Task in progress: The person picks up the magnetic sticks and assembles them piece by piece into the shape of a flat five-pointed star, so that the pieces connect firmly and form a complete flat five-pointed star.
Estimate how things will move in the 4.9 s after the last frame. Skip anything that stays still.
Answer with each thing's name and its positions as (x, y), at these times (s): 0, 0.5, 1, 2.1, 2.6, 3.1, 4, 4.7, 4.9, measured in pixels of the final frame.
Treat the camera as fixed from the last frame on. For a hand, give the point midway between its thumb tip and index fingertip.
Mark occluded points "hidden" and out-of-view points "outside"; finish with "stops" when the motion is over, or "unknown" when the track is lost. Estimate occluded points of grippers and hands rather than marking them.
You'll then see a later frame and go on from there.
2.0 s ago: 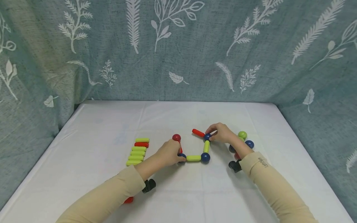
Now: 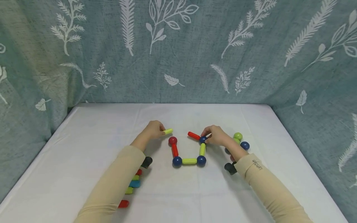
lime green magnetic stick: (167, 132) (181, 133) stops
green magnetic ball: (238, 136) (238, 136) (238, 136) (238, 136) (238, 136) (241, 136) (205, 126) (187, 128) (188, 129)
left hand: (158, 131) (171, 134) (172, 137) stops
right hand: (196, 139) (197, 139) (197, 139) (199, 138) (225, 131) (231, 134) (196, 125) (180, 127) (182, 127)

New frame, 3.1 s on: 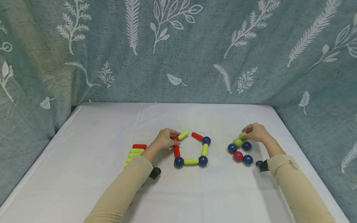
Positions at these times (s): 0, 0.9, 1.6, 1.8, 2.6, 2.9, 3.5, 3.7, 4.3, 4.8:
magnetic stick and ball assembly: (203, 160) (203, 161) (202, 160) (202, 161) (203, 161) (202, 161) (203, 160) (204, 160) (209, 156) (208, 157)
lime green magnetic stick: (184, 135) (183, 135) (183, 134) (183, 134) (183, 135) (183, 135) (181, 137) (179, 138) (177, 145) (176, 145)
green magnetic ball: (243, 136) (207, 126) (190, 128) (190, 129) (191, 130) (190, 130) (188, 131) (186, 131) (180, 137) (179, 136)
left hand: (174, 138) (174, 137) (174, 137) (173, 137) (173, 138) (173, 138) (171, 140) (168, 142) (167, 155) (167, 155)
right hand: (233, 134) (199, 124) (183, 127) (184, 127) (199, 138) (198, 138) (197, 138) (197, 137) stops

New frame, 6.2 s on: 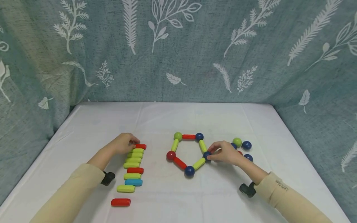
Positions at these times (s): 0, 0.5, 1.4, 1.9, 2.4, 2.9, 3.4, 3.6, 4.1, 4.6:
magnetic stick and ball assembly: (207, 157) (207, 156) (207, 156) (207, 156) (208, 152) (205, 141) (200, 136) stops
lime green magnetic stick: (175, 145) (175, 145) (175, 145) (175, 145) (174, 150) (178, 158) (182, 160) stops
green magnetic ball: (178, 136) (178, 136) (178, 136) (179, 137) (175, 140) (172, 149) (172, 153) stops
red magnetic stick: (140, 147) (145, 138) (185, 127) (186, 128) (179, 131) (170, 138) hidden hidden hidden (167, 143)
left hand: (132, 143) (137, 136) (176, 128) (176, 130) (169, 137) (166, 148) (166, 151) (166, 152) (165, 151) (140, 140)
right hand: (200, 154) (200, 154) (200, 154) (200, 153) (201, 149) (198, 138) (194, 134) stops

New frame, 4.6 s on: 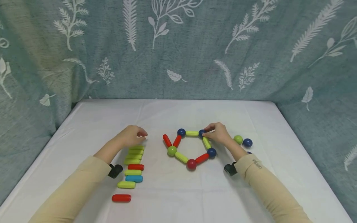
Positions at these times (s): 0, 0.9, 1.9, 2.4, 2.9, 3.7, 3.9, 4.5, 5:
magnetic stick and ball assembly: (202, 134) (202, 134) (202, 134) (202, 134) (202, 133) (202, 134) (205, 136) (208, 152) (208, 155)
lime green magnetic stick: (181, 157) (182, 157) (181, 158) (182, 158) (181, 157) (182, 158) (179, 157) (174, 147) (174, 147)
green magnetic ball: (172, 151) (172, 151) (172, 151) (172, 152) (172, 151) (173, 152) (172, 149) (176, 137) (177, 137)
red magnetic stick: (167, 141) (167, 140) (167, 141) (167, 142) (167, 142) hidden hidden (181, 129) (182, 128)
lime green magnetic stick: (137, 147) (139, 144) (171, 132) (172, 133) (172, 133) (171, 133) (174, 132) (190, 128) (192, 129)
left hand: (141, 137) (132, 142) (162, 130) (163, 132) (163, 132) (169, 148) (168, 147) (169, 136) (171, 135)
right hand: (196, 132) (196, 132) (196, 132) (196, 132) (196, 132) (194, 131) (197, 135) (202, 150) (201, 153)

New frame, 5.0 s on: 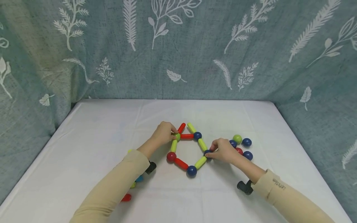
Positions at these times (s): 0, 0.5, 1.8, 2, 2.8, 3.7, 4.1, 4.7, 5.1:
magnetic stick and ball assembly: (208, 154) (207, 157) (208, 158) (208, 158) (211, 163) stops
lime green magnetic stick: (191, 128) (194, 129) (193, 129) (193, 129) (195, 133) stops
dark blue magnetic ball: (247, 142) (247, 142) (247, 143) (248, 138) (213, 122) (190, 125) stops
right hand: (200, 153) (202, 155) (238, 141) (238, 136) (206, 120) (183, 124) (184, 125) (198, 135) (203, 146)

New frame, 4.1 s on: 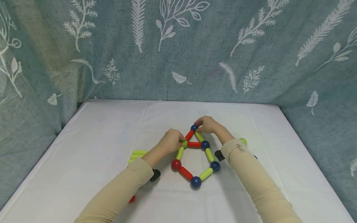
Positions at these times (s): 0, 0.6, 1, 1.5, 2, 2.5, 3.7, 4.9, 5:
magnetic stick and ball assembly: (215, 167) (215, 167) (215, 167) (215, 166) (215, 162) (211, 145) (206, 137) stops
lime green magnetic stick: (180, 153) (180, 153) (180, 153) (180, 153) (180, 154) (182, 162) stops
green magnetic ball: (184, 144) (184, 144) (184, 144) (184, 143) (182, 144) (176, 153) stops
red magnetic stick: (190, 136) (189, 135) (190, 135) (190, 135) (187, 135) hidden (169, 146) stops
lime green magnetic stick: (199, 137) (199, 137) (199, 137) (200, 136) (197, 135) (180, 136) (174, 137) stops
dark blue magnetic ball: (194, 128) (194, 129) (195, 129) (195, 128) (191, 128) (170, 134) (163, 137) stops
lime green magnetic stick: (140, 152) (140, 152) (140, 152) (140, 152) (140, 152) (140, 152) hidden (146, 139) (152, 133)
left hand: (177, 142) (177, 142) (177, 142) (177, 142) (175, 142) (169, 153) (154, 147) (138, 139) (143, 133)
right hand: (188, 127) (203, 137) (208, 149) (207, 161) (207, 159) (205, 142) (200, 135) stops

